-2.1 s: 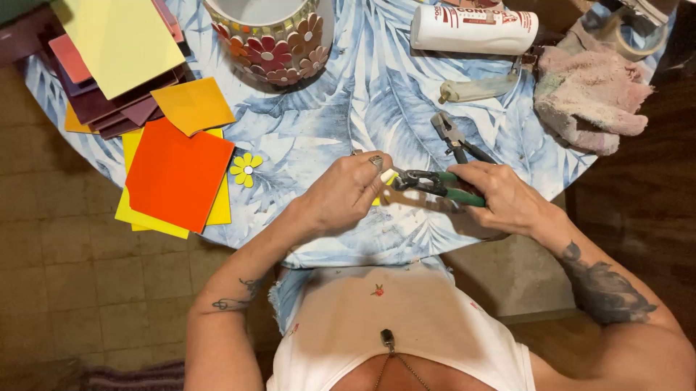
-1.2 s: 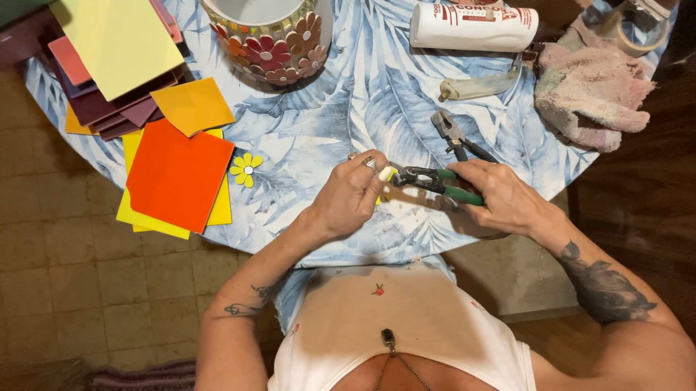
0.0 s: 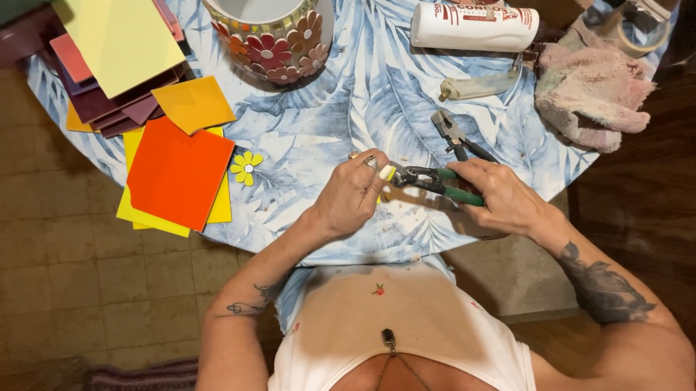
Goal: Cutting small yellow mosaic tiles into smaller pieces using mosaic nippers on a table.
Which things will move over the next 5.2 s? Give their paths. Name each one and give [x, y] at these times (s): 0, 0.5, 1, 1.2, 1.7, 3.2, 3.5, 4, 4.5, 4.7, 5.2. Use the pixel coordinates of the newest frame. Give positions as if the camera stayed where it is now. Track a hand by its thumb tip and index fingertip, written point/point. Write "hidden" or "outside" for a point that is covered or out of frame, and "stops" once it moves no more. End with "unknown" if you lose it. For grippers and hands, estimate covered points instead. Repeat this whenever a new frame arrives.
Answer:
green-handled mosaic nippers: [431, 180] [433, 183] [433, 184] [435, 184] [433, 184] [436, 186] [460, 174] [463, 177] [462, 171] [457, 171] [435, 203]
yellow petal-shaped tile piece: [390, 173] [392, 175] [394, 176] [394, 175] [390, 180] [394, 179] [395, 180] [398, 189] [401, 190] [400, 195] [383, 185]
left hand: [380, 167]/[388, 183] [385, 173]/[390, 184] [385, 171]/[391, 185] [385, 172]/[390, 184] [386, 175]/[389, 190] [388, 174]/[392, 188] [385, 182]/[392, 194] [400, 204]/[399, 197] [387, 189]/[399, 200] [397, 194]/[399, 211] [374, 182]/[378, 204]
right hand: [461, 200]/[447, 168] [458, 199]/[449, 172] [457, 199]/[447, 172] [458, 195]/[450, 176] [464, 204]/[450, 171] [464, 204]/[451, 182] [428, 198]/[431, 183] [404, 201]/[417, 177] [400, 200]/[417, 174] [403, 203]/[414, 175] [453, 219]/[447, 201]

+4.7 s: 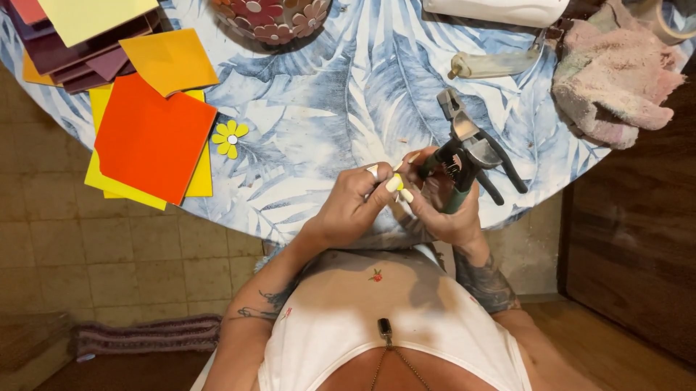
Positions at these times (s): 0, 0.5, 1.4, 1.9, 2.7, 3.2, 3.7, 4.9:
green-handled mosaic nippers: [463, 161] [434, 191] [428, 190] stops
yellow petal-shaped tile piece: [398, 184] [380, 171] [385, 170] [383, 172] [385, 174] stops
left hand: [395, 182]/[396, 200] [371, 167]/[373, 191] [376, 170]/[377, 189] [375, 172]/[377, 194] [378, 173]/[379, 194] [378, 175]/[376, 195] [378, 174]/[375, 190] [377, 166]/[376, 187]
right hand: [400, 192]/[415, 162] [452, 210]/[447, 190] [445, 212]/[440, 191] [443, 206]/[439, 195] [450, 210]/[439, 191] [444, 209]/[438, 193] [448, 210]/[437, 187] [449, 206]/[438, 186]

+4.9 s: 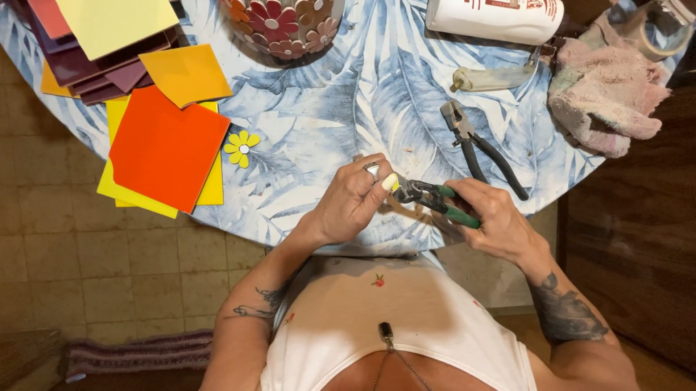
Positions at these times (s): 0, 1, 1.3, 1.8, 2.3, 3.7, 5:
right hand: [453, 213]/[442, 193] [450, 212]/[439, 191] [449, 213]/[440, 192] [442, 214]/[438, 191] [439, 214]/[434, 191] [445, 211]/[436, 195] [459, 207]/[446, 184]

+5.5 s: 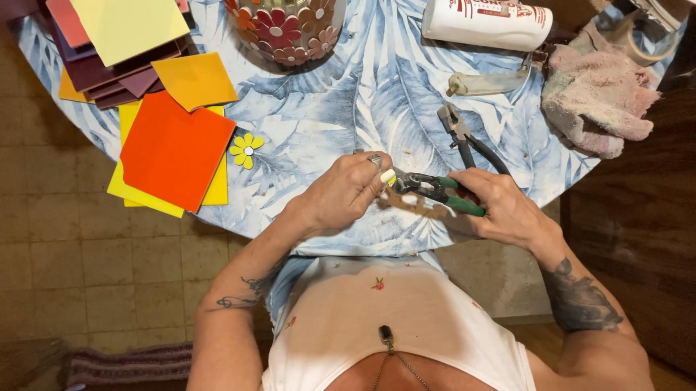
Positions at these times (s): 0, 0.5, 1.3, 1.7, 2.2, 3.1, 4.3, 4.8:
green-handled mosaic nippers: [434, 189] [433, 189] [437, 189] [456, 164] [457, 164] [419, 128] stops
yellow petal-shaped tile piece: [391, 180] [392, 180] [393, 179] [387, 161] hidden hidden [279, 159] [257, 159]
left hand: [388, 171]/[390, 184] [388, 169]/[389, 186] [387, 168]/[389, 188] [375, 160]/[398, 169] [374, 170]/[398, 157] [320, 227]/[325, 202] [249, 206]/[243, 189] [256, 197]/[234, 175]
right hand: [457, 203]/[447, 182] [456, 203]/[443, 183] [457, 201]/[445, 183] [460, 195]/[456, 171] [442, 191]/[441, 171] [343, 133]/[334, 122] [284, 165]/[285, 151] [253, 162]/[259, 155]

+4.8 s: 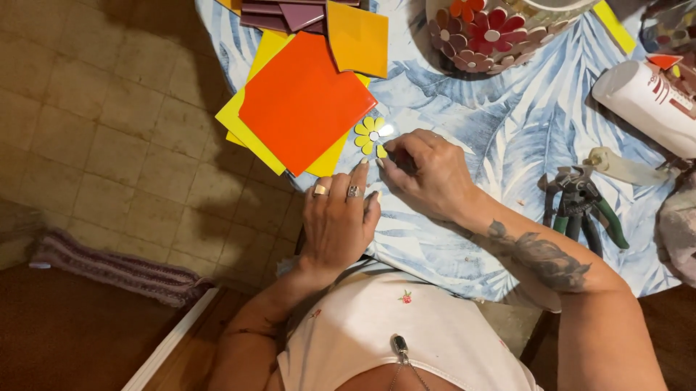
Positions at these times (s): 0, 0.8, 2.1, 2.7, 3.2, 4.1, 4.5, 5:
green-handled mosaic nippers: [582, 206] [582, 206] [582, 206] [601, 196] outside [565, 242] [547, 232] [550, 235]
small yellow square tile piece: [475, 225] [475, 225] [475, 225] [475, 225] [490, 223] [523, 220] [526, 208] [528, 213]
left hand: [374, 194]/[365, 163] [373, 196]/[362, 160] [427, 222]/[432, 199] [473, 221]/[483, 218] [503, 239]/[506, 240] [523, 222]/[527, 211] [525, 204]/[529, 192] [527, 213]/[535, 201]
right hand: [385, 157]/[391, 151] [383, 154]/[389, 149] [569, 189]/[577, 179] [562, 231]/[587, 233] outside [558, 263]/[566, 238] [564, 258]/[568, 233] [571, 258]/[574, 232]

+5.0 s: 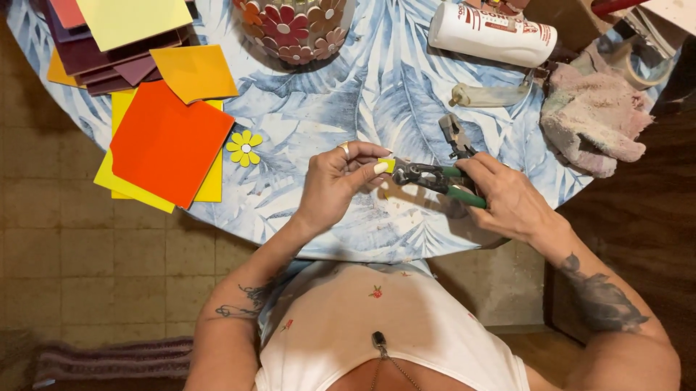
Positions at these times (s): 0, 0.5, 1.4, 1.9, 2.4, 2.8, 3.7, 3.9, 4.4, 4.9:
left hand: [381, 166]/[387, 153] [378, 166]/[378, 146] [383, 172]/[388, 163] [379, 175]/[386, 166] [381, 177]/[386, 168] [381, 173]/[386, 165] [385, 173]/[390, 166] stops
right hand: [461, 192]/[457, 168] [462, 194]/[458, 166] [462, 190]/[457, 164] [460, 191]/[456, 171] [461, 191]/[464, 183] [461, 188]/[468, 184] [463, 187]/[461, 177] [462, 187]/[470, 183] [464, 186]/[462, 170] [466, 186]/[467, 177]

